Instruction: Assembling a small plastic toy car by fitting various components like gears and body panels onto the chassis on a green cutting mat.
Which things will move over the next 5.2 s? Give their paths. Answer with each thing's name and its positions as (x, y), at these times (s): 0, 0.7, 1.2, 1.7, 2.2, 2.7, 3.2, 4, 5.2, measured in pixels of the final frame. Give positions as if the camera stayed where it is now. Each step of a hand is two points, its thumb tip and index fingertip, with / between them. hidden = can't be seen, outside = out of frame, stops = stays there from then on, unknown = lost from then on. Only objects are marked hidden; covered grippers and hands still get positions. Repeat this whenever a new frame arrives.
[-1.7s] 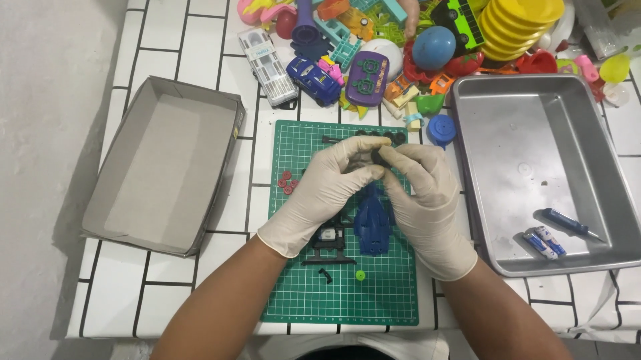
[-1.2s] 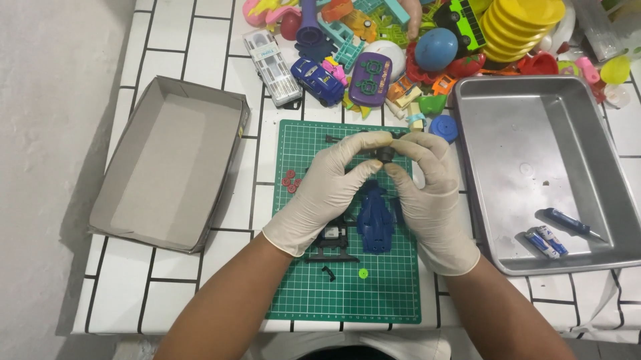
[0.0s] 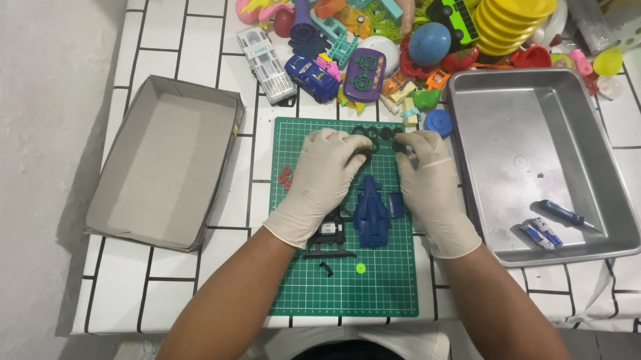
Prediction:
black toy wheel: (400, 147) (377, 151) (375, 140) (379, 142) (379, 146) (382, 144) (383, 145) (385, 147) hidden
left hand: (364, 157)/(368, 148) (364, 160)/(365, 150) (373, 148)/(378, 135) (374, 145)/(375, 127) (383, 152)/(383, 131) (379, 150)/(380, 130) (381, 152)/(382, 132) (386, 157)/(382, 128) (367, 129)/(371, 116)
right hand: (403, 155)/(397, 140) (384, 165)/(377, 152) (378, 158)/(375, 144) (382, 153)/(390, 136) (377, 153)/(389, 138) (384, 153)/(391, 132) (391, 150)/(395, 136) (389, 154)/(395, 132) (395, 141)/(397, 127)

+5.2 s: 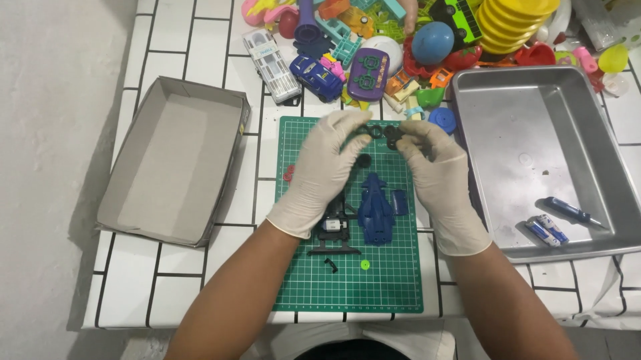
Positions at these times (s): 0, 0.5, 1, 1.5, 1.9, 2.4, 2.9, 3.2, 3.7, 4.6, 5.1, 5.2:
black toy wheel: hidden (400, 133) (399, 142) (380, 144) (378, 139) (383, 146) (385, 148) (390, 142) (383, 153) stops
left hand: (369, 127)/(373, 114) (365, 138)/(366, 133) (368, 143)/(364, 133) (375, 145)/(382, 125) (380, 146)/(382, 125) (386, 152)/(385, 130) (382, 149)/(383, 137) (365, 136)/(372, 126) (366, 143)/(369, 143) (374, 136)/(375, 110) (389, 149)/(384, 124) (390, 151)/(386, 124)
right hand: (396, 139)/(398, 126) (407, 146)/(403, 125) (398, 149)/(402, 123) (371, 151)/(378, 137) (378, 148)/(389, 135) (372, 155)/(386, 138) (369, 158)/(381, 142) (390, 147)/(393, 129) (399, 141)/(384, 130) (379, 145)/(390, 128) (379, 149)/(391, 132) (379, 151)/(400, 117)

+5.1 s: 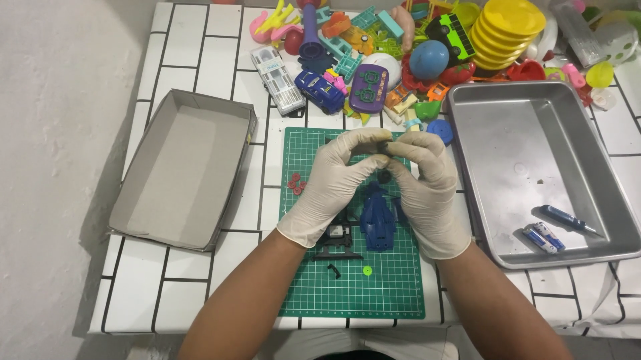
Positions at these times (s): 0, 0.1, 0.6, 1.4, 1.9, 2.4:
black toy wheel: (384, 147) (388, 148) (386, 151) (364, 146) (366, 146) (364, 138)
left hand: (392, 157)/(387, 133) (393, 158)/(390, 133) (389, 154)/(389, 138) (366, 145)/(370, 136) (367, 149)/(371, 139) (365, 138)/(365, 125)
right hand: (383, 157)/(394, 141) (383, 158)/(402, 127) (386, 156)/(388, 140) (399, 175)/(394, 169) (394, 195)/(390, 188) (408, 194)/(402, 188)

